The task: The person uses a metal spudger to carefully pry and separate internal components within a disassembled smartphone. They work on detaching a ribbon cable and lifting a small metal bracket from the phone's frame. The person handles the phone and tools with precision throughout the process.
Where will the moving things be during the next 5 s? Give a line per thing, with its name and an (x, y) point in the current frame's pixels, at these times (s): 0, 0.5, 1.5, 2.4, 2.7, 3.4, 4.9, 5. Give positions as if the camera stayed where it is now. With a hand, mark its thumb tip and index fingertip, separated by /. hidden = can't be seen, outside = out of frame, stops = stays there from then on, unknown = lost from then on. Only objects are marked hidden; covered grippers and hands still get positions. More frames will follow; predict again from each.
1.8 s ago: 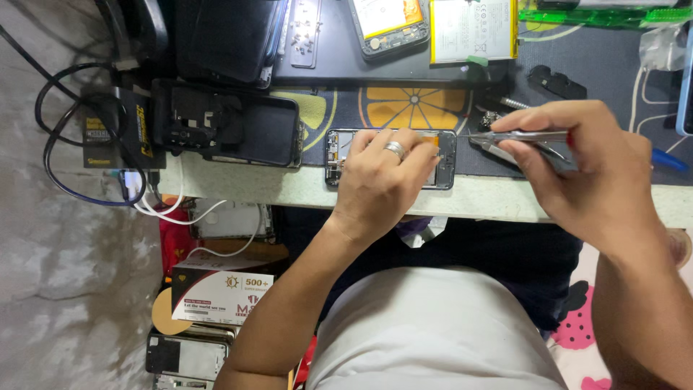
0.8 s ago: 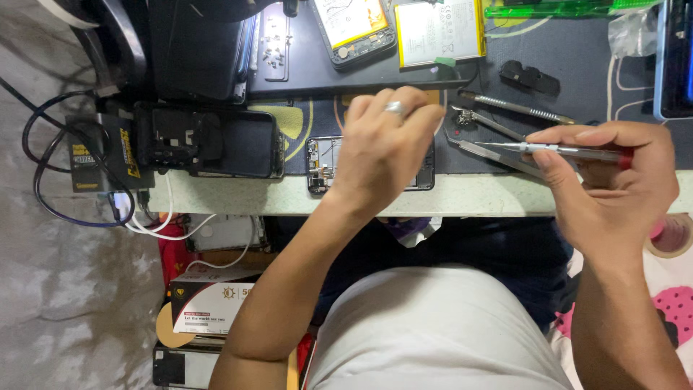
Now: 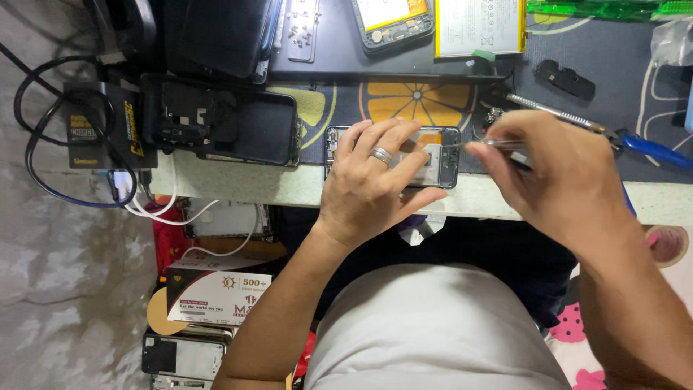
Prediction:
silver screwdriver with red cap: (509, 143) (462, 134) (474, 133) (571, 150) (625, 151) (520, 155) (474, 137) (474, 142)
left hand: (443, 195)/(422, 156) (438, 192)/(422, 155) (442, 193)/(421, 156) (475, 154)/(472, 149) (505, 116)/(502, 114) (437, 188)/(421, 139) (435, 195)/(417, 139) (435, 195)/(417, 139)
right hand: (469, 147)/(493, 130) (451, 146)/(456, 114) (461, 151)/(466, 115) (553, 151)/(591, 133) (602, 152)/(657, 134) (496, 154)/(525, 140) (469, 158)/(477, 124) (469, 161)/(469, 126)

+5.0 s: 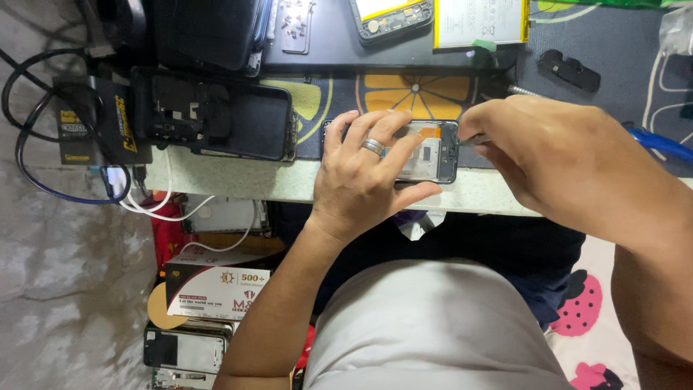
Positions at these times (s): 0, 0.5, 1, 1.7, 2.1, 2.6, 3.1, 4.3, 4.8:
silver screwdriver with red cap: (479, 139) (482, 137) (526, 135) (641, 139) (552, 161) (511, 167) (477, 150) (482, 151) (489, 152)
left hand: (437, 192)/(419, 135) (436, 193)/(418, 136) (446, 180)/(423, 139) (510, 108)/(506, 100) (447, 164)/(440, 138) (433, 189)/(416, 152) stops
right hand: (472, 158)/(473, 122) (477, 157)/(478, 121) (498, 149)/(518, 118) (615, 143)/(679, 128) (530, 154)/(569, 142) (489, 169)/(499, 152) (468, 162)/(474, 134) (472, 167)/(476, 134) (477, 170)/(486, 136)

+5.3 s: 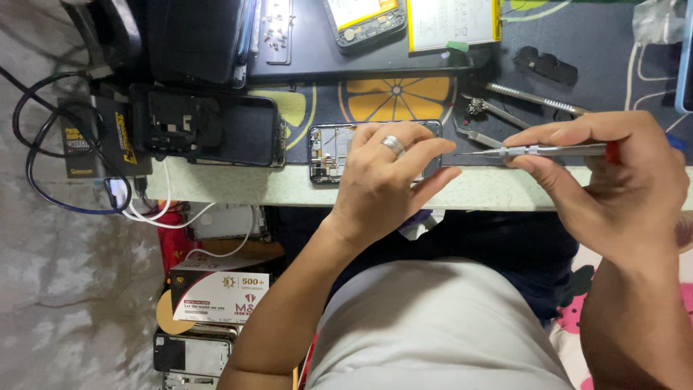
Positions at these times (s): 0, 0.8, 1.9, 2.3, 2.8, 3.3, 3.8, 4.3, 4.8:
silver screwdriver with red cap: (544, 151) (604, 147) (481, 168) (481, 167) (476, 168) (467, 167) (452, 150) (459, 156) (461, 157)
left hand: (454, 173)/(446, 151) (439, 114)/(445, 104) (410, 181)/(395, 144) stops
right hand: (525, 153)/(562, 129) (578, 147)/(616, 131) (468, 170)/(490, 152) (470, 168)/(490, 154) (466, 170)/(483, 156) (462, 173)/(470, 157) (443, 165)/(448, 138) (450, 170)/(459, 146) (450, 175)/(455, 145)

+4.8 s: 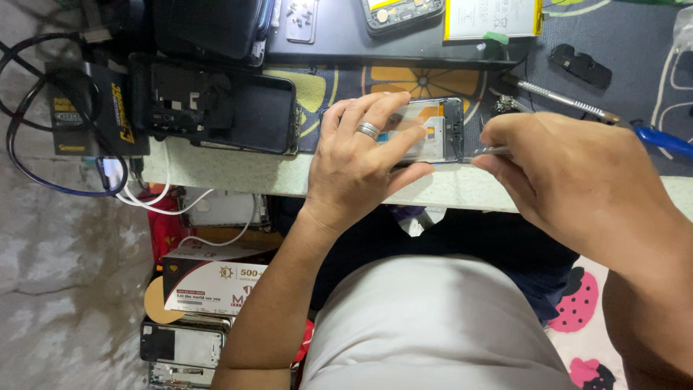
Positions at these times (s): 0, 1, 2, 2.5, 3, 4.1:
silver screwdriver with red cap: (494, 151) (556, 159) (601, 171) (505, 167) (450, 165) (467, 156)
left hand: (429, 171)/(420, 130) (435, 169)/(424, 139) (476, 123)/(473, 117) (425, 155)/(415, 130) (413, 143)/(413, 122) (414, 143)/(413, 124)
right hand: (479, 169)/(490, 138) (532, 160)/(571, 140) (575, 170)/(629, 159) (492, 166)/(519, 156) (454, 172)/(464, 158) (467, 177)/(473, 150)

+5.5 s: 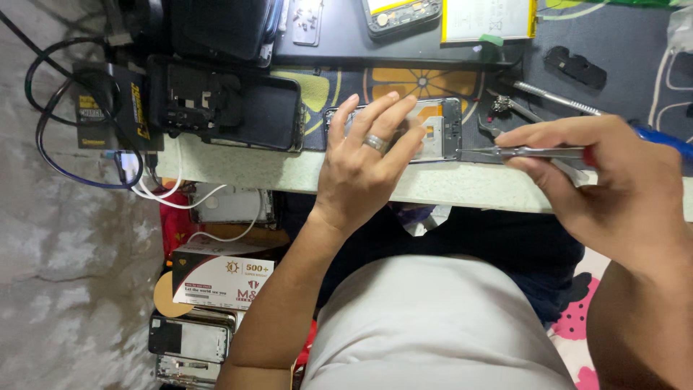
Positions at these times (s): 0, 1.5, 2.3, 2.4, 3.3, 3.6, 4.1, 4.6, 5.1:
silver screwdriver with red cap: (536, 152) (600, 139) (619, 52) (616, 53) (630, 57) stops
curved metal tweezers: (536, 155) (536, 155) (536, 155) (536, 155) (527, 167) (509, 179) (471, 162) (467, 160) (463, 160)
left hand: (418, 144)/(417, 130) (441, 182)/(421, 114) stops
right hand: (513, 160)/(534, 140) (596, 150)/(622, 148) (631, 105)/(624, 93) (617, 108)/(613, 98) (515, 165)/(524, 154) (499, 179)/(510, 171) (472, 170)/(482, 165) (470, 167)/(476, 168) (461, 167)/(474, 165)

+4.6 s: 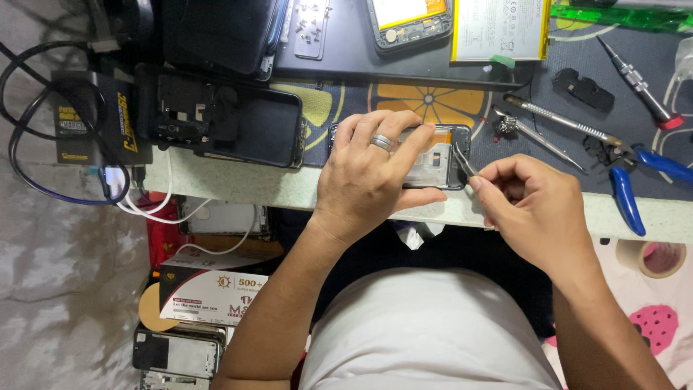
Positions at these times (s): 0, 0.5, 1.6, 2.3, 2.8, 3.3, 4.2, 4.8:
disassembled smartphone: (401, 155) (401, 156) (399, 154) (398, 152) (407, 159) (408, 165) stops
curved metal tweezers: (474, 177) (470, 177) (518, 166) (506, 142) (506, 142) (506, 142) (506, 142) hidden
metal spudger with knurled handle: (571, 122) (571, 122) (571, 122) (609, 124) (610, 181) (591, 178) (540, 226) (598, 146)
left hand: (444, 202)/(426, 129) (443, 200)/(427, 129) (443, 196)/(428, 127) (441, 196)/(427, 126) (448, 203)/(437, 138) stops
right hand: (474, 182)/(480, 183) (465, 182)/(478, 180) (517, 176)/(524, 166) (611, 145)/(621, 143) (537, 161)/(551, 158) (520, 155)/(535, 157) (485, 171)/(509, 178) (527, 142)/(537, 140)

